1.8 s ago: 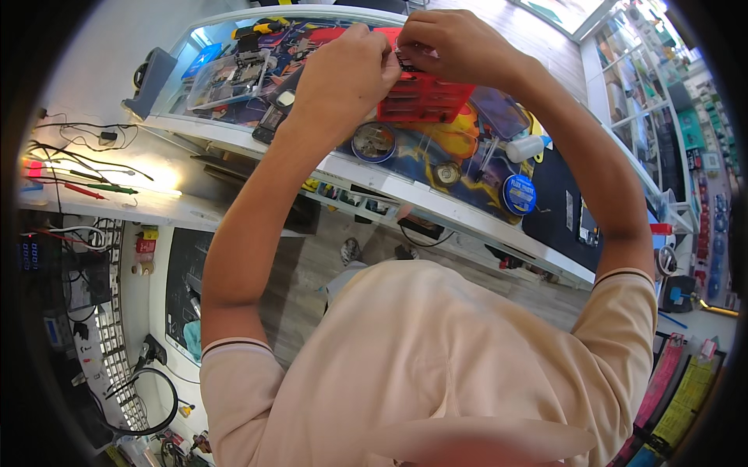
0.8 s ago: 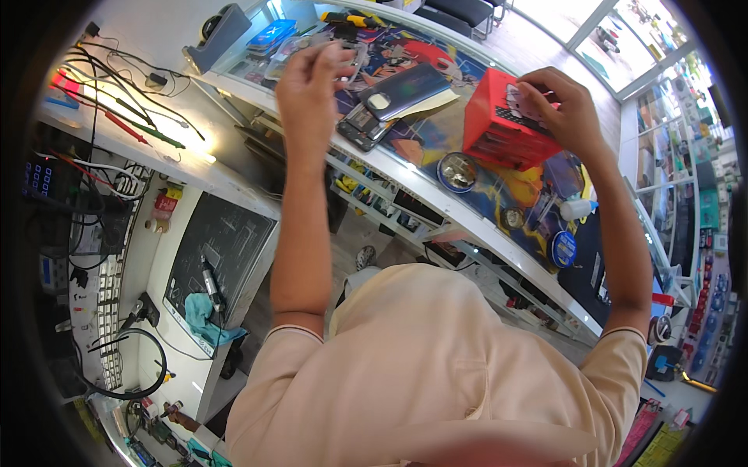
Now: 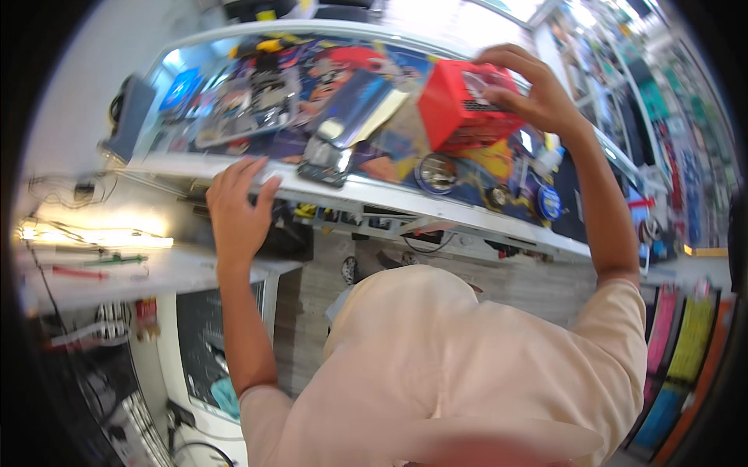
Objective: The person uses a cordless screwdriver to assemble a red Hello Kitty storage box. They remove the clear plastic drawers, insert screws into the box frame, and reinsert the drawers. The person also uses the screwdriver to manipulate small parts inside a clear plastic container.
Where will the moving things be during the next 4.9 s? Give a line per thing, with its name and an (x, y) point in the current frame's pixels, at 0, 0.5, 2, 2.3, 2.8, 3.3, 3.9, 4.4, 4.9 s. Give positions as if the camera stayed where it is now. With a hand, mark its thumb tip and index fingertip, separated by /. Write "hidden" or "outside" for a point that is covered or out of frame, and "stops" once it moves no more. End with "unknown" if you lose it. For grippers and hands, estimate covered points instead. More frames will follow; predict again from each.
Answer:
red Hello Kitty drawer box: (470, 107) (469, 106) outside outside outside outside outside outside outside
grey and black electric screwdriver (rotary tool): (227, 365) (227, 365) (227, 365) (229, 343) (225, 365) outside outside outside outside
left hand: (274, 179)/(261, 161) (429, 145)/(403, 76) outside outside outside outside outside outside outside
right hand: (486, 96)/(480, 65) (502, 123)/(479, 58) (273, 386)/(264, 368) (226, 354)/(226, 333) (225, 377)/(216, 361) outside outside outside outside

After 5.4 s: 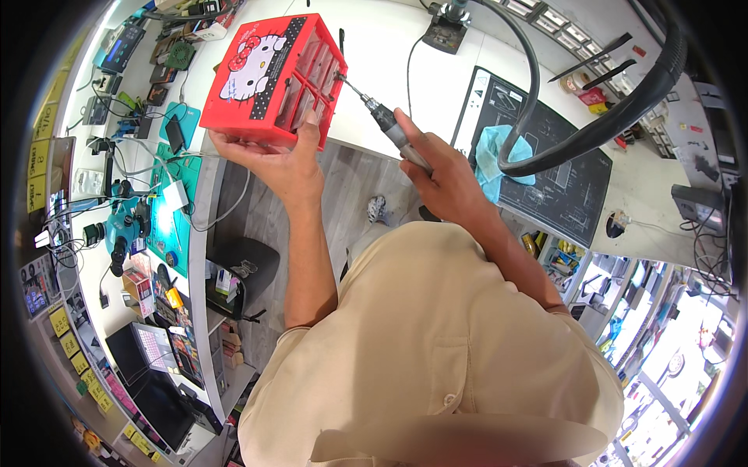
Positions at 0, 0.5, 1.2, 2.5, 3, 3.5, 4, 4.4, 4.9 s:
grey and black electric screwdriver (rotary tool): (396, 134) (396, 132) (402, 137) (405, 143) (403, 136) (403, 135) (404, 136) (413, 136) (419, 149)
left hand: (314, 114)/(215, 115) (312, 111)/(215, 114) (287, 112)/(201, 114) (311, 121)/(204, 126) (316, 114)/(216, 117) (303, 110)/(212, 115) (297, 112)/(208, 115) (301, 117)/(207, 118) (294, 117)/(200, 112)
right hand: (408, 168)/(400, 111) (405, 164)/(398, 106) (414, 173)/(404, 111) (413, 179)/(401, 116) (407, 168)/(394, 108) (408, 167)/(397, 107) (408, 169)/(395, 107) (414, 170)/(403, 106) (420, 178)/(405, 113)

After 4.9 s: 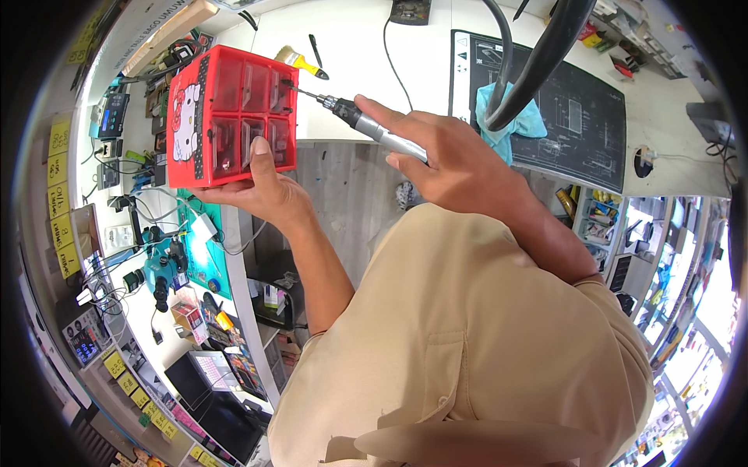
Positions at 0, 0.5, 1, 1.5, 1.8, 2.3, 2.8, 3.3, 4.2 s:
red Hello Kitty drawer box: (233, 118) (229, 120) (225, 116) (224, 116) (219, 116) (215, 116) (212, 119) (237, 105) (254, 108)
grey and black electric screwdriver (rotary tool): (379, 132) (378, 131) (376, 128) (370, 128) (368, 126) (366, 124) (374, 122) (387, 60) (346, 62)
left hand: (263, 137)/(186, 158) (260, 136)/(188, 158) (253, 134)/(186, 153) (256, 132)/(184, 157) (248, 131)/(173, 153) (246, 133)/(176, 162) (235, 139)/(167, 155) (273, 131)/(190, 147) (300, 128)/(210, 150)
right hand: (401, 159)/(365, 100) (397, 161)/(365, 98) (392, 158)/(365, 97) (384, 158)/(361, 96) (378, 158)/(360, 95) (375, 156)/(358, 95) (380, 155)/(367, 92) (344, 89)/(363, 92) (329, 91)/(338, 84)

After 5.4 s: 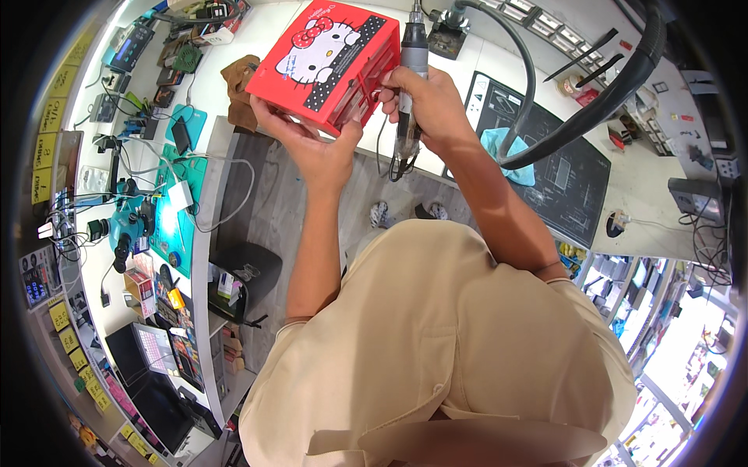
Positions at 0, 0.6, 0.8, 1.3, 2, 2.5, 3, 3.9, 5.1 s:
red Hello Kitty drawer box: (327, 68) (278, 62) (271, 65) (267, 70) (269, 73) (265, 73) (260, 70) stops
grey and black electric screwdriver (rotary tool): (411, 84) (414, 130) (402, 141) (392, 149) (374, 153) (364, 149) (353, 142) (348, 140) (373, 150)
left hand: (356, 116)/(258, 84) (315, 90)/(219, 91) (304, 86)/(213, 92) (305, 92)/(213, 105) (309, 97)/(216, 117) (308, 94)/(210, 121) (300, 88)/(211, 122) (294, 86)/(208, 121) (294, 91)/(204, 117)
right hand: (388, 76)/(383, 85) (402, 162)/(398, 105) (399, 185)/(389, 98) (395, 185)/(373, 106) (377, 181)/(367, 111) (367, 177)/(360, 109) (354, 174)/(355, 107) (350, 171)/(349, 105) (376, 181)/(365, 104)

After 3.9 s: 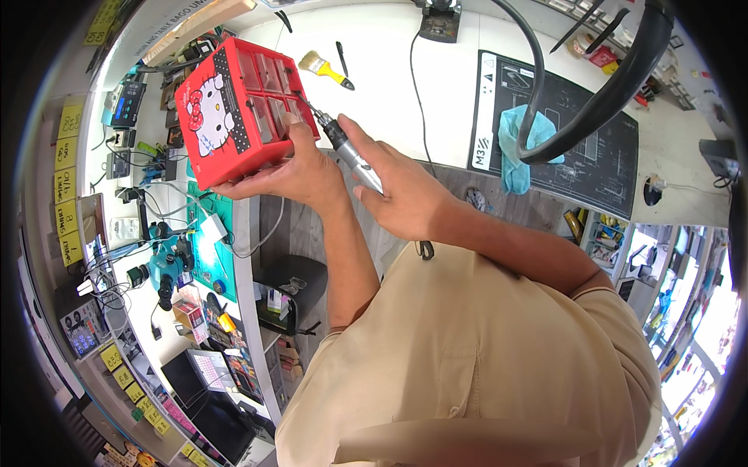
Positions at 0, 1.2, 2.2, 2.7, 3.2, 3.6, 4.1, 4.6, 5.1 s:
red Hello Kitty drawer box: (244, 113) (244, 115) (246, 109) (248, 105) (245, 106) (253, 99) (256, 101) (283, 91) (287, 92)
grey and black electric screwdriver (rotary tool): (355, 159) (381, 168) (371, 159) (367, 152) (372, 156) (374, 141) (403, 125) (376, 89) (373, 85)
left hand: (287, 118)/(213, 170) (285, 126)/(207, 170) (297, 117)/(213, 175) (297, 114)/(217, 167) (288, 115)/(211, 168) (294, 115)/(212, 150) (298, 122)/(209, 149) (343, 119)/(229, 143) (342, 120)/(234, 140)
right hand: (364, 191)/(349, 122) (390, 199)/(362, 121) (378, 190)/(358, 118) (375, 183)/(355, 112) (372, 190)/(354, 115) (372, 167)/(361, 90) (376, 153)/(377, 120) (355, 111)/(373, 102) (356, 115)/(372, 103)

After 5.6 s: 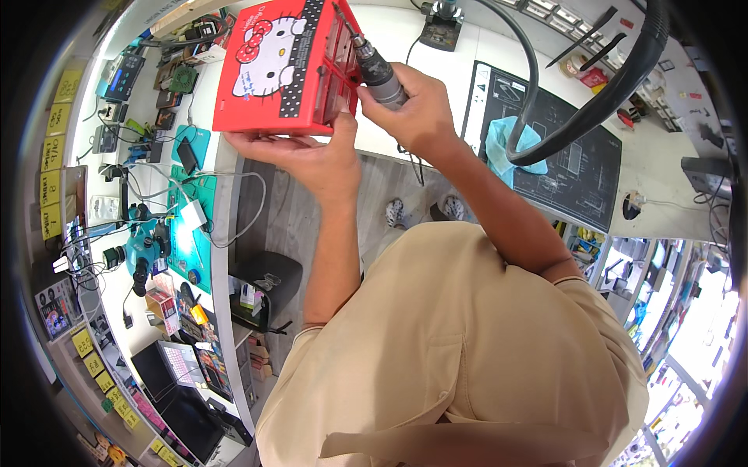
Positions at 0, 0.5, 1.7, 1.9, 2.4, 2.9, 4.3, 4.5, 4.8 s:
red Hello Kitty drawer box: (288, 68) (295, 69) (290, 77) (298, 79) (305, 77) (306, 77) (354, 105) stops
grey and black electric screwdriver (rotary tool): (383, 84) (377, 78) (402, 82) (396, 95) (402, 90) (404, 95) (434, 200) (485, 224) (625, 184)
left hand: (341, 98)/(226, 112) (347, 100)/(239, 109) (329, 109)/(230, 112) (342, 116)/(239, 110) (350, 125)/(238, 108) (341, 115)/(247, 99) (370, 142)/(386, 144) (367, 131)/(388, 123) (378, 124)/(397, 125)
right hand: (359, 97)/(373, 88) (356, 98)/(370, 86) (361, 75)/(370, 88) (358, 83)/(365, 93) (370, 80)/(372, 87) (370, 84)/(379, 95) (428, 217)/(423, 182) (476, 238)/(488, 202) (617, 177)/(649, 153)

